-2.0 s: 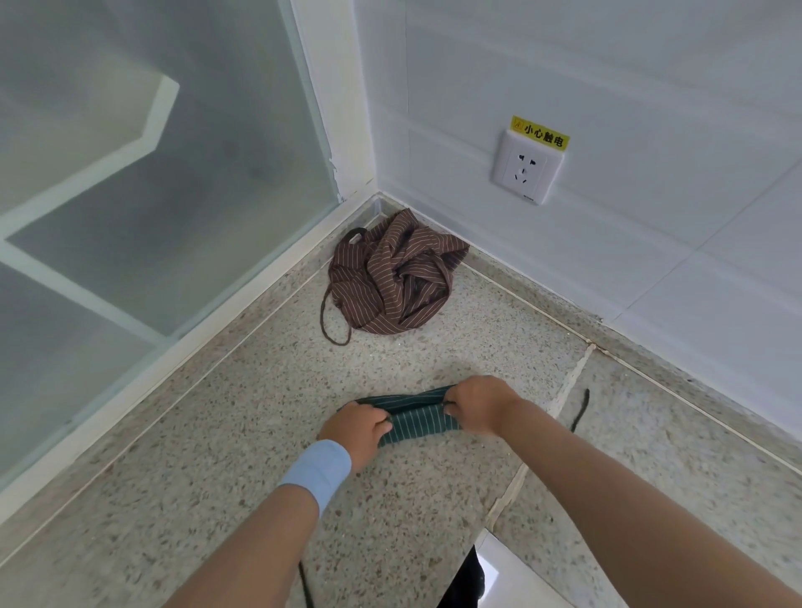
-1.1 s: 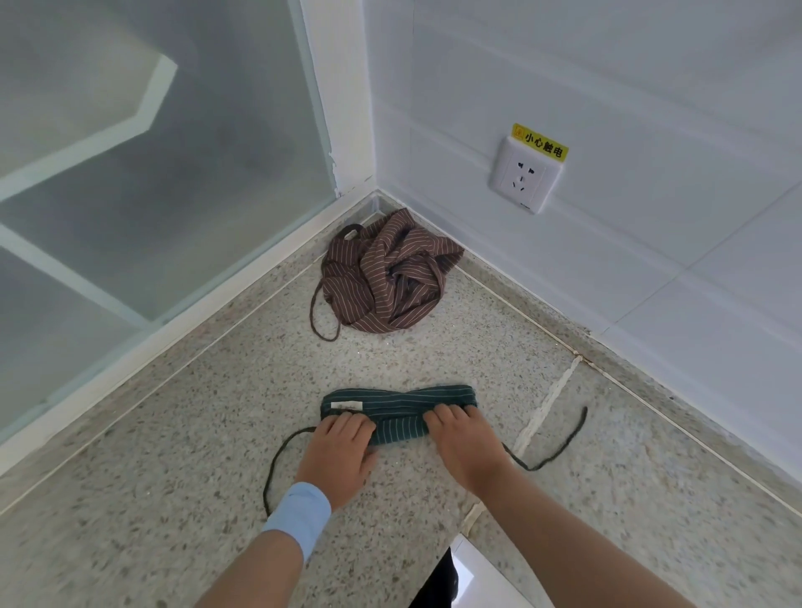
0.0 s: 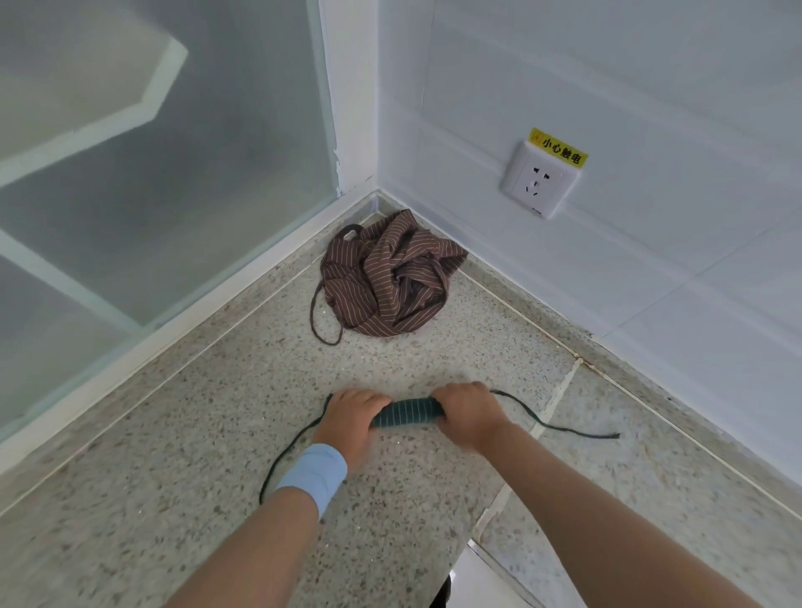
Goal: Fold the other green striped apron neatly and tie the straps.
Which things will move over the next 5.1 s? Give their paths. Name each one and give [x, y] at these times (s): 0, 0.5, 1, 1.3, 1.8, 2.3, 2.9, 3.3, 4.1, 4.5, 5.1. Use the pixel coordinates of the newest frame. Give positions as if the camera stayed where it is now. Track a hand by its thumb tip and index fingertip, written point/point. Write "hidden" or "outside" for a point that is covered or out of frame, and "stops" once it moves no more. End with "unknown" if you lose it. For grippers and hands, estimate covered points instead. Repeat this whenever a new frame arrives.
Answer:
green striped apron: [407, 411] [432, 457] [499, 439] [575, 470] hidden hidden [443, 555] outside [507, 496] [474, 417] [426, 396]
left hand: [378, 428]/[390, 401] [417, 491]/[434, 461] [520, 438]/[478, 353] [720, 492]/[599, 319] unknown
right hand: [440, 410]/[437, 408] [489, 443]/[455, 403] [518, 412]/[516, 387] [676, 386]/[561, 368] outside [787, 563]/outside [501, 547]/[518, 502] [392, 493]/[400, 445] [564, 441]/[570, 462] [481, 310]/[508, 341] [441, 276]/[435, 294]

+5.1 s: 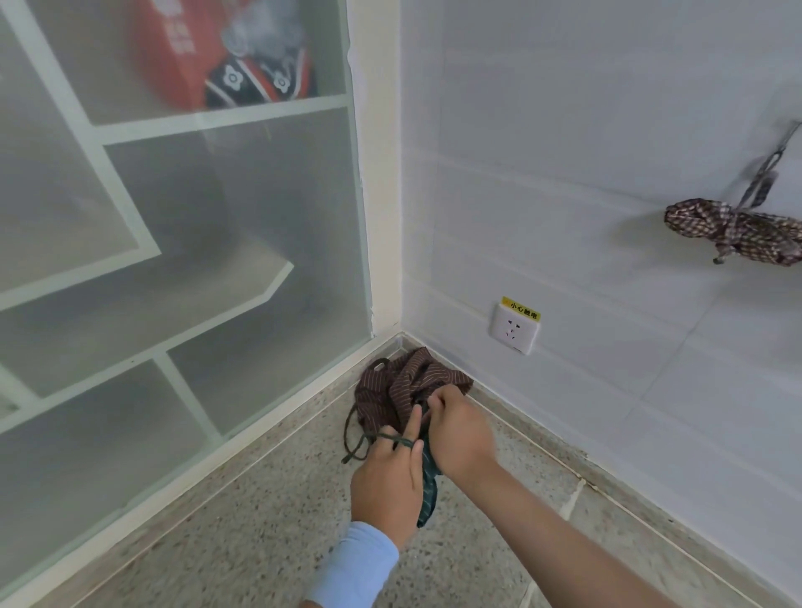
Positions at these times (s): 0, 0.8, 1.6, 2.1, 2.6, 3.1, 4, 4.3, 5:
green striped apron: [427, 483] [381, 435] [414, 500] [409, 555] [413, 595] outside [413, 604] outside [411, 594]
left hand: [414, 440]/[418, 416] [348, 411]/[369, 421] [394, 491]/[405, 474] [398, 539]/[410, 534] [407, 557]/[417, 560] [390, 566]/[397, 588] [403, 575]/[415, 561] [402, 582]/[408, 588] [402, 563]/[407, 571]
right hand: [436, 395]/[433, 408] [393, 437]/[400, 451] [422, 466]/[406, 483] [424, 530]/[410, 522] [419, 556]/[437, 548] [409, 570]/[407, 577] [414, 572]/[413, 589] [409, 594]/[409, 598] [422, 564]/[414, 571]

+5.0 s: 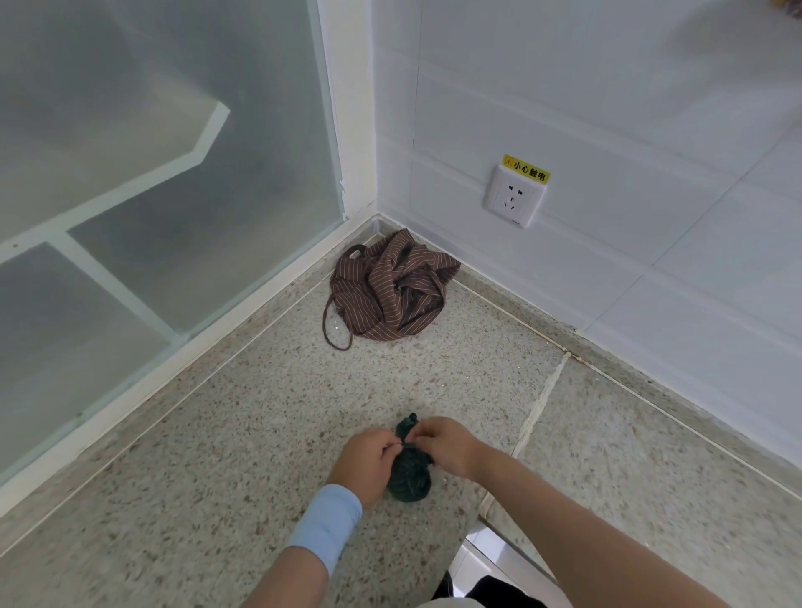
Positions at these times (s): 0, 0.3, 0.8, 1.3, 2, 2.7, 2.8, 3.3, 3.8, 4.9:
green striped apron: [409, 468] [407, 455] [404, 446] [412, 452] [418, 453] [415, 454] [415, 453] [415, 459] [409, 454] [406, 478]
left hand: [397, 442]/[403, 448] [395, 443]/[381, 458] [386, 443]/[380, 460] [405, 468]/[392, 479] [392, 443]/[395, 420] [394, 433]/[392, 443] [400, 426]/[396, 438] [408, 445]/[410, 439] [403, 429]/[401, 430] [394, 456]/[398, 444]
right hand: [417, 441]/[410, 448] [419, 437]/[418, 435] [432, 437]/[438, 441] [414, 419]/[411, 407] [434, 445]/[437, 447] [431, 442]/[422, 431] [427, 440]/[418, 430] [415, 429]/[413, 434] [442, 442]/[446, 454] [404, 450]/[401, 449]

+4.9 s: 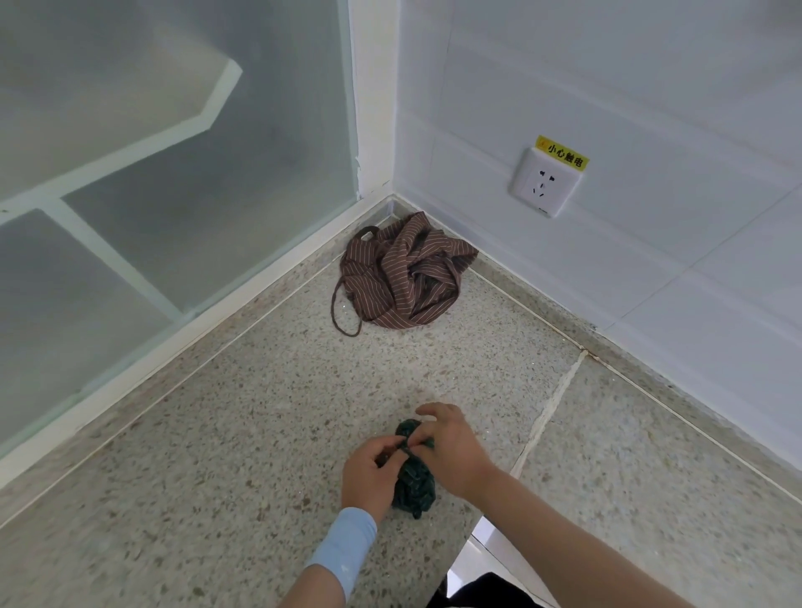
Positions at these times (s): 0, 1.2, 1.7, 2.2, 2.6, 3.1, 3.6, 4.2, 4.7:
green striped apron: [414, 474] [408, 479] [400, 464] [406, 470] [411, 471] [412, 467] [396, 450] [586, 436] outside
left hand: [402, 450]/[406, 438] [406, 464]/[410, 470] [391, 464]/[404, 478] [386, 458]/[387, 488] [401, 469]/[388, 490] [403, 458]/[393, 482] [415, 477]/[392, 439] [577, 467]/[589, 397] outside
right hand: [412, 444]/[409, 443] [413, 466]/[419, 469] [412, 466]/[425, 467] [421, 440]/[419, 451] [414, 450]/[422, 451] [418, 436]/[427, 444] [420, 438]/[418, 427] [647, 441]/[647, 447] outside

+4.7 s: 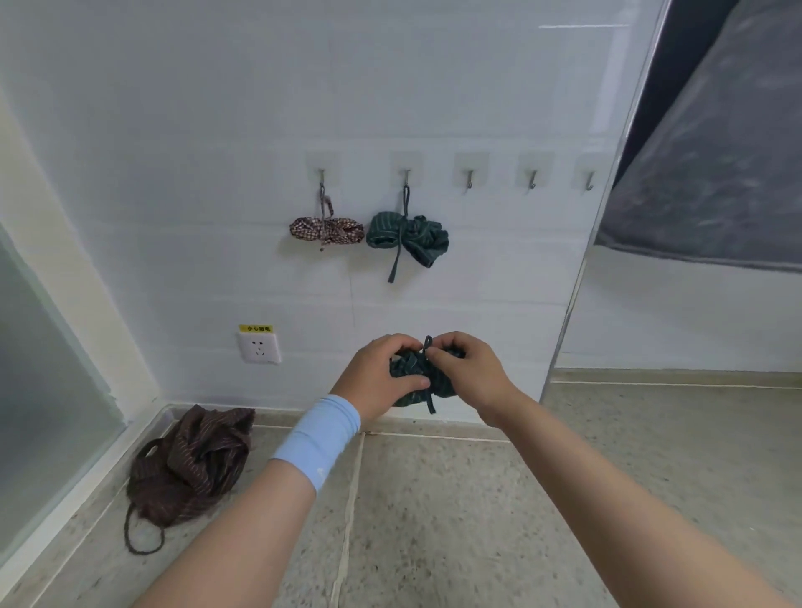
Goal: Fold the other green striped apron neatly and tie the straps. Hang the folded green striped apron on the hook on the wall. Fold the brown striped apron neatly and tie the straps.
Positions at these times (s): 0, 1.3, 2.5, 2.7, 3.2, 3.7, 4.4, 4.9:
green striped apron: [422, 372] [460, 239] [474, 225] stops
brown striped apron: [190, 464] [190, 464] [190, 464] [190, 464] [198, 455] [212, 497] [249, 525] [266, 533]
left hand: [428, 380]/[423, 349] [464, 182]/[467, 196] [225, 398]/[229, 388] [183, 443]/[185, 428] [210, 504]/[202, 486] [192, 545]/[192, 512] [205, 552]/[197, 521] [190, 550]/[175, 540]
right hand: [431, 350]/[429, 354] [487, 194]/[487, 197] [253, 396]/[256, 406] [219, 437]/[217, 432] [231, 498]/[209, 455] [268, 517]/[265, 519] [261, 500]/[250, 484] [242, 509]/[241, 508]

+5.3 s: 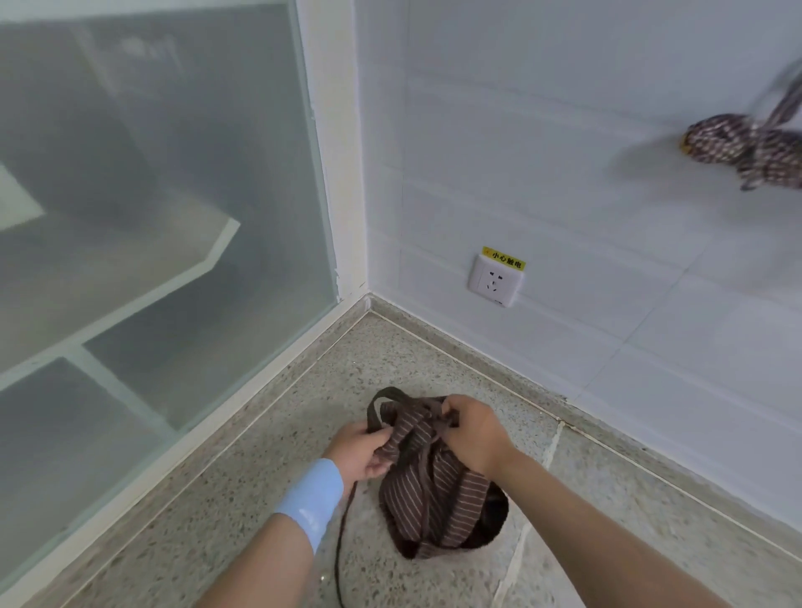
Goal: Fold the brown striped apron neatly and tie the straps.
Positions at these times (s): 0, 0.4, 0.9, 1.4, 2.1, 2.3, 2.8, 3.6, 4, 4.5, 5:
brown striped apron: [435, 483] outside hidden hidden hidden hidden hidden outside [416, 458] [413, 454] [408, 478]
left hand: [396, 433]/[395, 438] [453, 384]/[457, 389] [461, 356]/[429, 322] [348, 287]/[326, 279] [174, 153]/[173, 215] [196, 124]/[173, 193] outside [284, 324]/[276, 318] [332, 325]/[318, 282] [386, 506]/[379, 484] [401, 601]/[376, 601]
right hand: [444, 424]/[440, 425] [463, 429]/[462, 347] [542, 388]/[532, 381] [613, 544]/[485, 562] [540, 424]/[527, 333] [463, 434]/[444, 437] [778, 261]/[713, 314] [566, 334]/[534, 351] [467, 330]/[470, 287] [423, 501]/[432, 473] [427, 595]/outside

